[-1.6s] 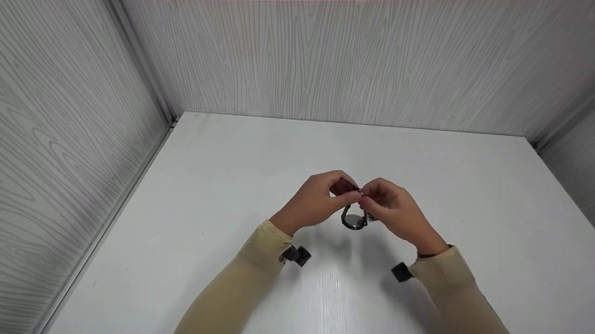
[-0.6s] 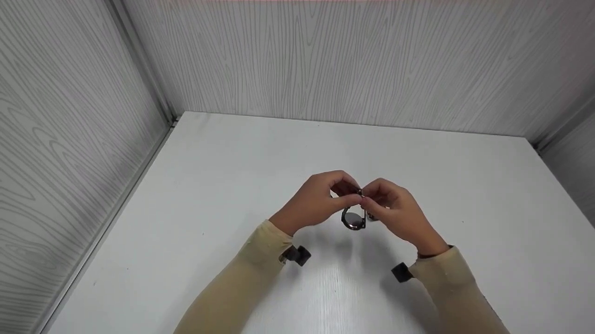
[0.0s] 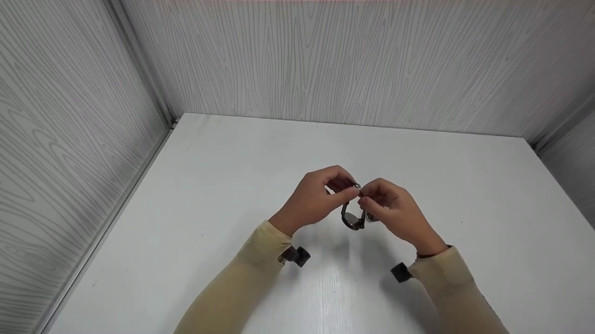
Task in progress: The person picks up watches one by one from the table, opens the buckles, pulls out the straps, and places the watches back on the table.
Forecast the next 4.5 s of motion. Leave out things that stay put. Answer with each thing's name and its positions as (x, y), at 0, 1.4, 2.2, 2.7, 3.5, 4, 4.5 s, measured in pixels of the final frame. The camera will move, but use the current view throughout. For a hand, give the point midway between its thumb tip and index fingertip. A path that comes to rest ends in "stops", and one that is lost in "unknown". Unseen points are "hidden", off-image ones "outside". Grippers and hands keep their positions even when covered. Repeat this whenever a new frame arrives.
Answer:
black wristwatch with wide strap: (353, 221) (355, 221) (351, 216) (348, 218) (340, 214) stops
left hand: (353, 185) (350, 184) (348, 188) (342, 189) (327, 184) (321, 178) (307, 172)
right hand: (355, 195) (358, 191) (359, 185) (360, 188) (346, 182) (372, 181) (388, 188)

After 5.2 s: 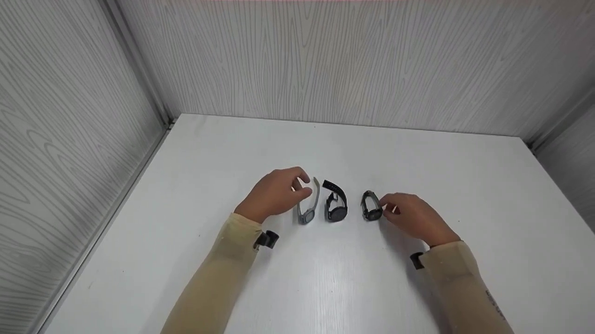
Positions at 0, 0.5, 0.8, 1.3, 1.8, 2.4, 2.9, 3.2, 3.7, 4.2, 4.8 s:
dark brown wristwatch with thin strap: (372, 212) (373, 210) (373, 209) (370, 200) (357, 203) (346, 212) (349, 224) (348, 226) (345, 227) (341, 226) (336, 221)
left hand: (306, 182) (308, 185) (309, 186) (318, 190) (333, 190) (340, 193) (348, 202) (349, 206) (349, 204) (347, 204) (343, 204)
right hand: (377, 206) (375, 212) (377, 211) (374, 203) (362, 206) (352, 217) (358, 189) (353, 198) (349, 200) stops

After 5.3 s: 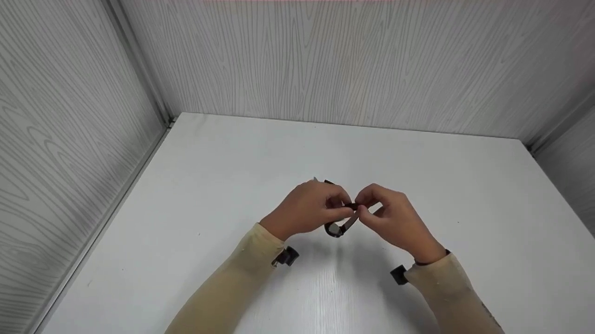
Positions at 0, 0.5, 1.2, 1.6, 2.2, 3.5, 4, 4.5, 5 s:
dark brown wristwatch with thin strap: (337, 228) (335, 233) (331, 236) (332, 235) (339, 240) (346, 239) stops
right hand: (353, 205) (352, 208) (351, 215) (351, 215) (361, 216) (360, 210) (359, 208) (361, 213) (363, 212)

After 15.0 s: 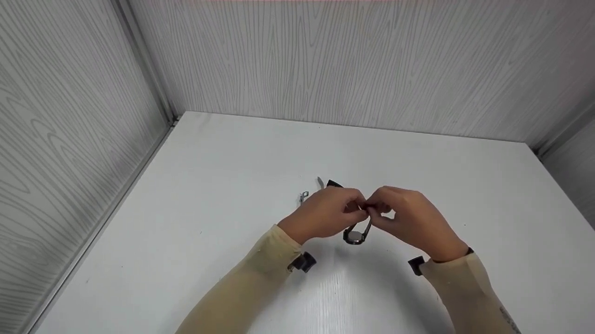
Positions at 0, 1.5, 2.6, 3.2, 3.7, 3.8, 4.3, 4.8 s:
left hand: (362, 208) (360, 202) (362, 202) (361, 203) (362, 202) (364, 200) (368, 195) (370, 204)
right hand: (366, 207) (366, 202) (369, 200) (373, 200) (367, 192) (368, 193) stops

